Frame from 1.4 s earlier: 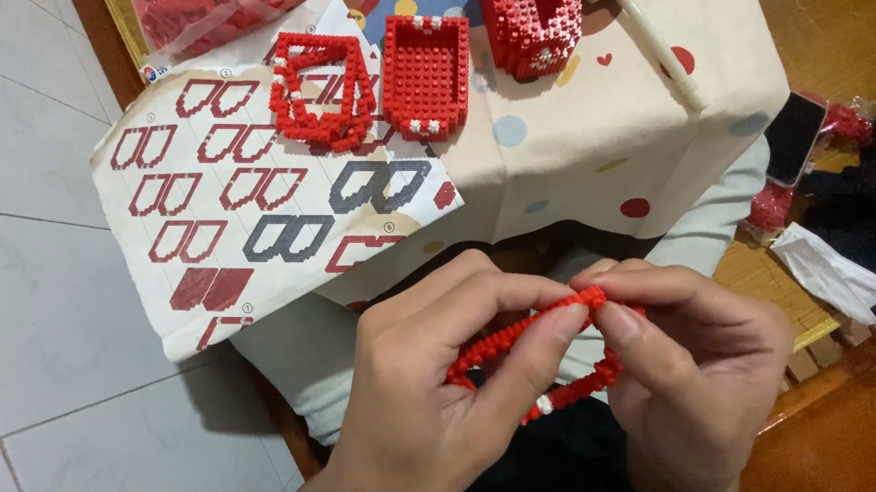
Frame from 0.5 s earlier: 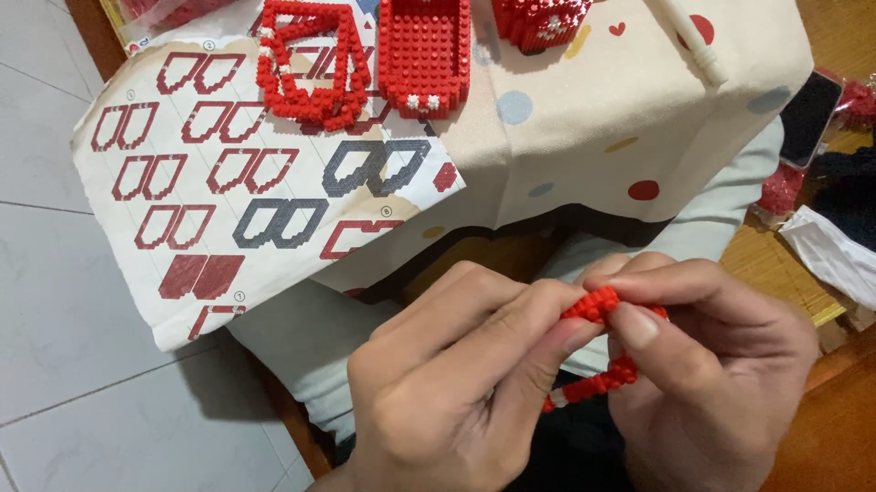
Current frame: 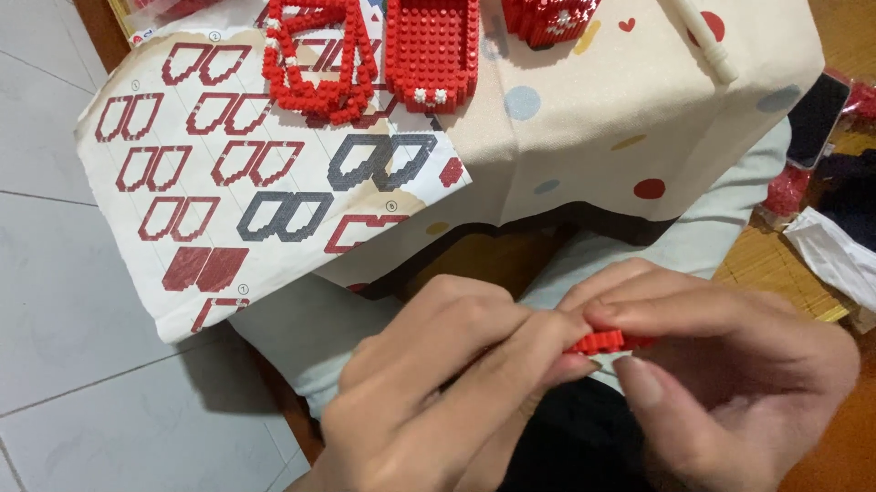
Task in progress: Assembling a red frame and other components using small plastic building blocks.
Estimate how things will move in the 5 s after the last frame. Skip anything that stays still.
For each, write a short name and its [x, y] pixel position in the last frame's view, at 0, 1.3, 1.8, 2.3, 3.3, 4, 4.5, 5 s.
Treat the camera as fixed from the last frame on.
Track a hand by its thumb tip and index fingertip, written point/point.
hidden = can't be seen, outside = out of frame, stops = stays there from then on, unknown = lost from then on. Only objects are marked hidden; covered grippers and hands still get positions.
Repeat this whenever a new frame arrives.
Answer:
red block frame with white accents: [589, 344] [536, 345] [526, 338] [523, 339] [510, 341] [495, 344] [459, 286] [432, 301]
left hand: [587, 348]/[577, 329] [564, 338]/[573, 345] [559, 341]/[561, 335] [564, 339]/[559, 331] [500, 344]/[494, 332] [509, 336]/[513, 296] [439, 347]/[457, 262] [509, 323]/[493, 298]
right hand: [619, 368]/[609, 322] [587, 341]/[589, 339] [576, 336]/[576, 334] [570, 339]/[573, 332] [526, 354]/[508, 351] [545, 311]/[520, 315] [546, 291]/[543, 278] [518, 303]/[518, 298]

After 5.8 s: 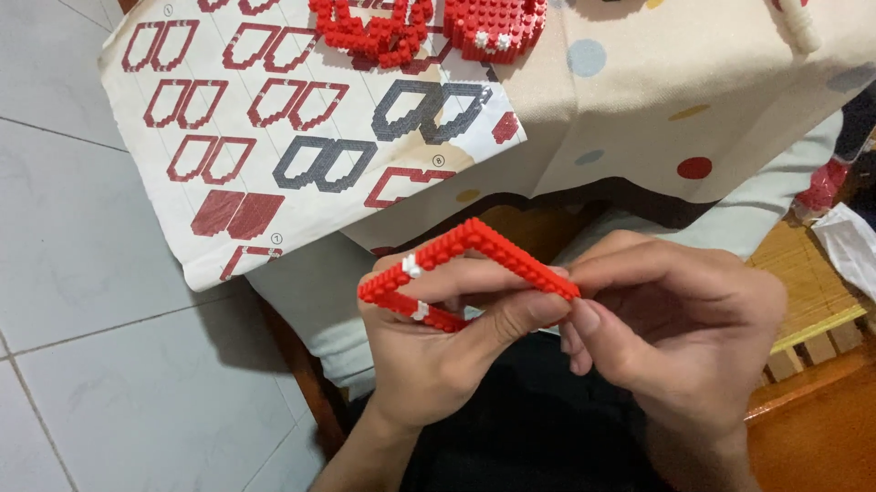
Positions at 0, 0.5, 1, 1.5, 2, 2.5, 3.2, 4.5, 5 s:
red block frame with white accents: [468, 277] [469, 287] [458, 253] [460, 260] [461, 259] [630, 368] [324, 330] [403, 355] [418, 334]
left hand: [559, 313]/[548, 291] [561, 310]/[554, 287] [529, 274]/[534, 260] [532, 284]/[532, 270] [533, 283]/[534, 268] [666, 450]/[680, 416] [380, 339]/[399, 333] [421, 383]/[438, 352] [434, 367]/[453, 342]
right hand: [568, 313]/[570, 285] [582, 306]/[573, 279] [566, 284]/[552, 265] [561, 287]/[550, 267] [566, 286]/[548, 266] [536, 235]/[520, 232] [596, 202]/[564, 189] [493, 206]/[457, 220] [503, 189]/[471, 194]

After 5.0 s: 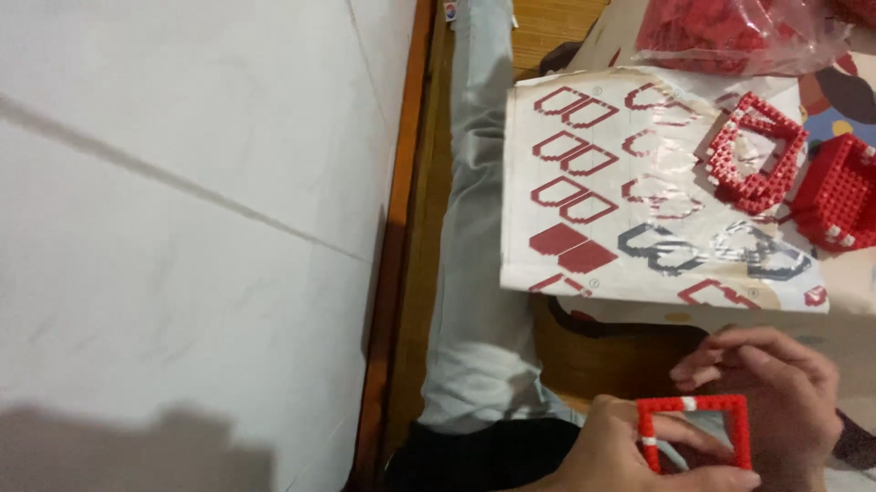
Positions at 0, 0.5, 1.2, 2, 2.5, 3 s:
red block frame with white accents: [695, 444] [731, 358] [865, 289] outside outside outside
shallow red block tray: [839, 191] [839, 191] [839, 191] [839, 191] [841, 275] [830, 273]
left hand: [731, 488]/[723, 469] [788, 418]/[755, 294] outside/[865, 174] [864, 304]/outside [847, 306]/outside [835, 300]/outside
right hand: [755, 357]/[714, 340] outside outside outside outside outside

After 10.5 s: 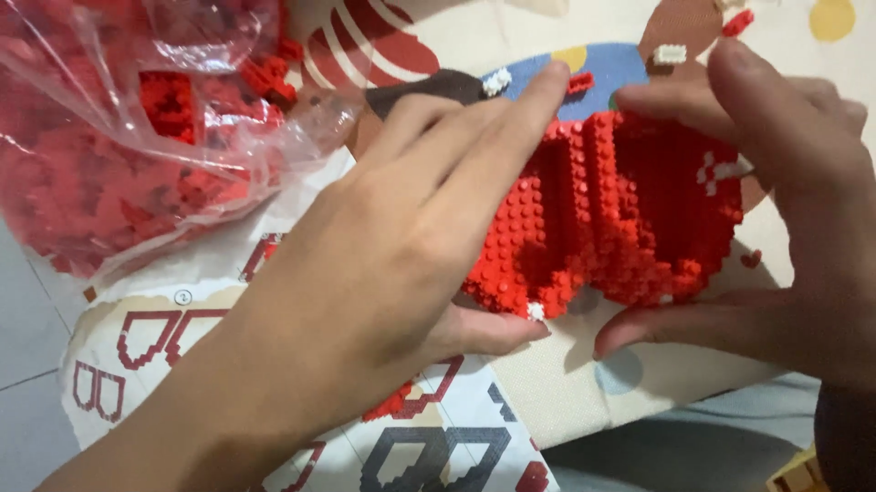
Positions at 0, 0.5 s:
left hand: [529, 332]/[560, 68] [528, 329]/[545, 91]

